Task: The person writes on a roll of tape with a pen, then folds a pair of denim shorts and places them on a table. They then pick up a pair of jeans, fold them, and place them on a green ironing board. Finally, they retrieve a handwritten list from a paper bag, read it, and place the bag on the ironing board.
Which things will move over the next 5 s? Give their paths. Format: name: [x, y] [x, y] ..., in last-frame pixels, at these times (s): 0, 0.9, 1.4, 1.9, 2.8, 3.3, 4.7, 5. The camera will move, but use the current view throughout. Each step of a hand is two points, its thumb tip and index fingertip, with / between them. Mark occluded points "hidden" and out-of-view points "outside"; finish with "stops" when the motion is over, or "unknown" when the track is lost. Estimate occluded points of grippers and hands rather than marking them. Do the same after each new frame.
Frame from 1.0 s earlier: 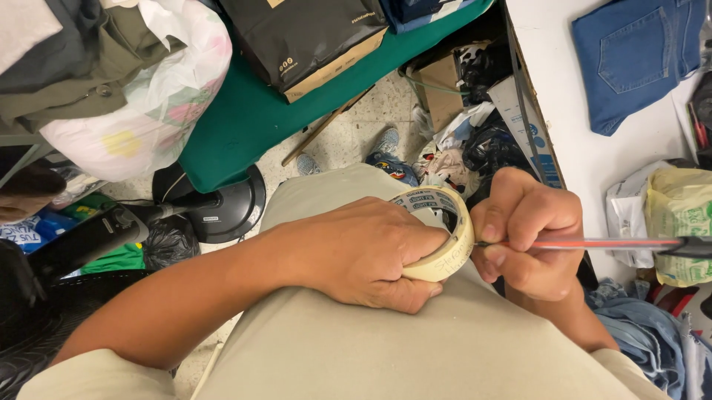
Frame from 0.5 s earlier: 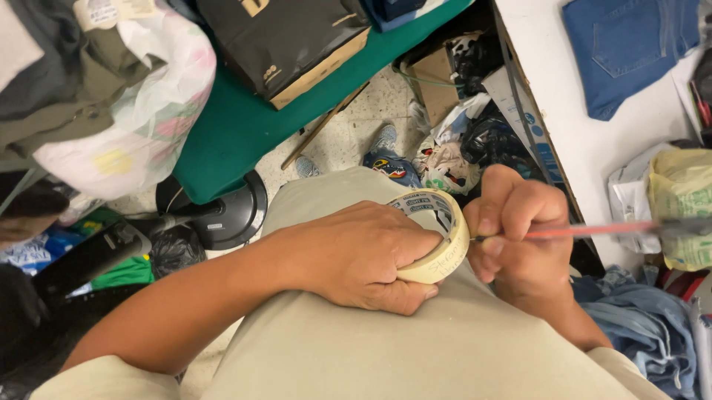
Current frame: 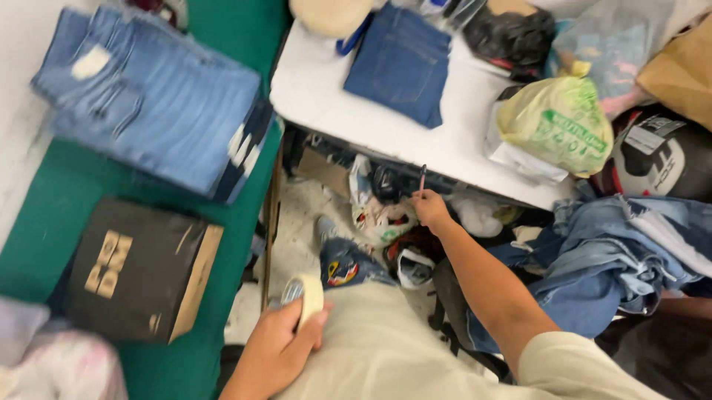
roll of masking tape: [303, 300] outside outside outside outside [112, 363] [430, 125] hidden
red pen with black cap: [422, 183] [470, 113] [470, 113] [470, 113] [470, 113] [470, 113] hidden hidden
strip of masking tape: hidden hidden hidden hidden hidden [226, 274] [223, 282] [212, 286]
left hand: [326, 309]/[327, 330] [340, 137]/[317, 113] [152, 260]/[147, 254] [137, 319]/[121, 312] [177, 319]/[144, 289] [200, 289]/[197, 296] [217, 297]/[218, 297] [209, 303]/[209, 304]
right hand: [413, 195]/[411, 197] [363, 176]/[364, 150] [207, 268]/[212, 241] [183, 310]/[193, 285] [216, 309]/[227, 279] [242, 250]/[250, 258] [237, 275]/[227, 260] [217, 284]/[208, 266]

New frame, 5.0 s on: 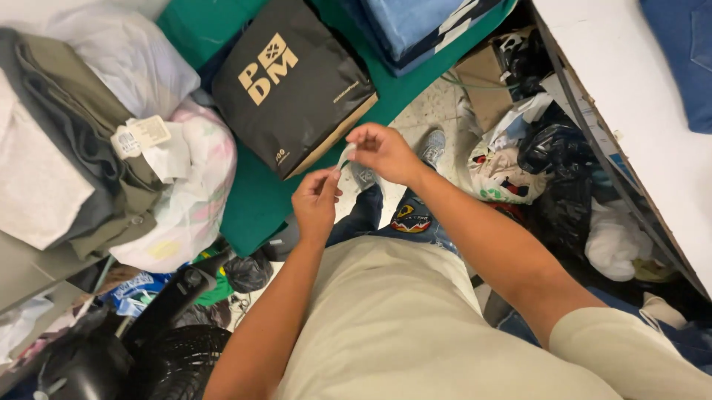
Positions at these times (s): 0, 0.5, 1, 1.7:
strip of masking tape: [345, 157] [333, 136] stops
left hand: [335, 172]/[334, 172] [327, 151]/[322, 147] [325, 144]/[321, 143] [324, 142]/[319, 150]
right hand: [350, 157]/[352, 133] [337, 128]/[350, 135] [333, 120]/[352, 123] [334, 128]/[356, 114]

